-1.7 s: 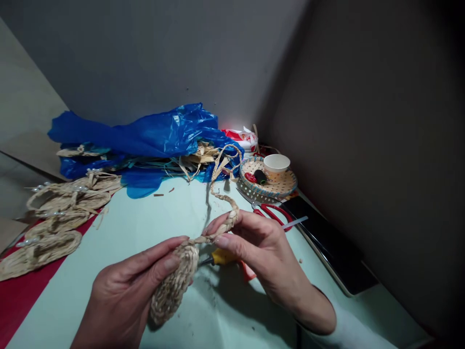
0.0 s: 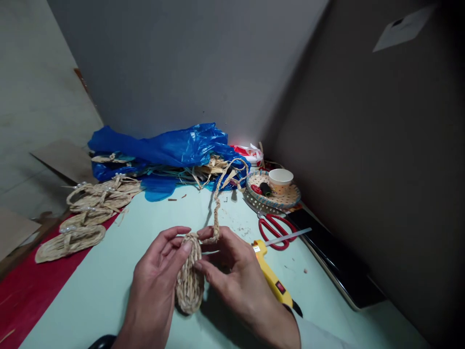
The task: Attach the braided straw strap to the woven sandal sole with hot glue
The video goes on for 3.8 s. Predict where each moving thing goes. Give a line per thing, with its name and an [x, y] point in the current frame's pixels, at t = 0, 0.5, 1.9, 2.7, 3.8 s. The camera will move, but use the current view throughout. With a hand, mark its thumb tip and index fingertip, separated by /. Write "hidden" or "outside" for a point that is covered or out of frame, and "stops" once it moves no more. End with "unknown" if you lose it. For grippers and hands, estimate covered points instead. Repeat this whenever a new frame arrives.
woven straw sandal sole with braided tail: [190, 274] [210, 278] [220, 286] [216, 286] [210, 286]
left hand: [197, 238]/[188, 231] [198, 240]/[197, 233] [207, 247]/[199, 240] [178, 219]/[168, 218] [189, 234]/[196, 238]
right hand: [191, 262]/[196, 243] [211, 259]/[208, 243] [218, 236]/[214, 247] [205, 268]/[213, 247] [203, 262]/[211, 242]

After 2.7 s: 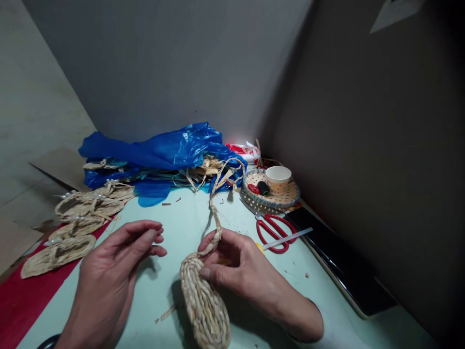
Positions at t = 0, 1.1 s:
left hand: [163, 228]/[156, 226] [176, 243]/[185, 246]

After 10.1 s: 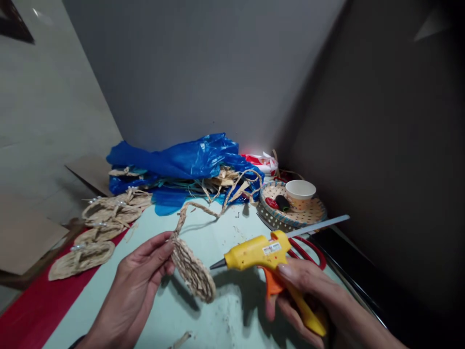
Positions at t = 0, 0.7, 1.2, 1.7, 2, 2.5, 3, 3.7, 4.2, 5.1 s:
woven straw sandal sole with braided tail: [193, 269] [210, 281] [213, 293] [221, 303] [223, 303] [223, 305] [220, 303] [224, 303] [224, 304] [227, 308]
yellow hot glue gun: [267, 256] [243, 295] [258, 280] stops
left hand: [179, 242]/[174, 233] [189, 257]/[182, 239] [188, 267]/[189, 253] [190, 276]/[198, 262] [193, 281]/[199, 269] [192, 282]/[198, 273] [198, 281]/[196, 269] [206, 282]/[202, 275] [201, 288]/[206, 281] [202, 293]/[221, 287]
right hand: [273, 257]/[270, 315] [234, 324]/[253, 322] [232, 307]/[225, 323] [253, 316]/[240, 327] [257, 304]/[246, 322] [252, 308]/[239, 318] [248, 300]/[234, 312] [246, 300]/[244, 324] [246, 302]/[250, 330] [243, 302]/[250, 333]

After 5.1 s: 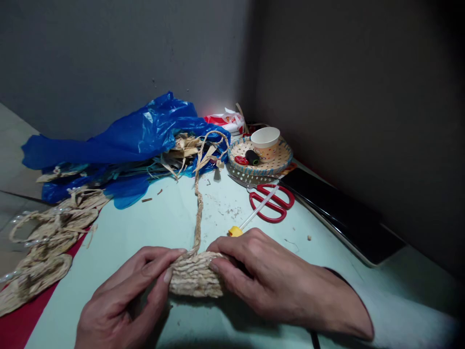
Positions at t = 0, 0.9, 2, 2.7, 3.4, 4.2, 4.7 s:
woven straw sandal sole with braided tail: [195, 274] [196, 282] [192, 257] [192, 271] [198, 300] stops
left hand: [169, 270]/[187, 258] [178, 269]/[187, 271] [117, 241]/[121, 222] [147, 242]/[162, 245] [154, 262]/[168, 298] [183, 292]/[207, 278] [185, 287]/[208, 275]
right hand: [210, 264]/[222, 287] [207, 271]/[225, 292] [209, 242]/[213, 263] [206, 255]/[208, 269] [210, 266]/[224, 285] [208, 268]/[228, 290] [207, 265]/[223, 286]

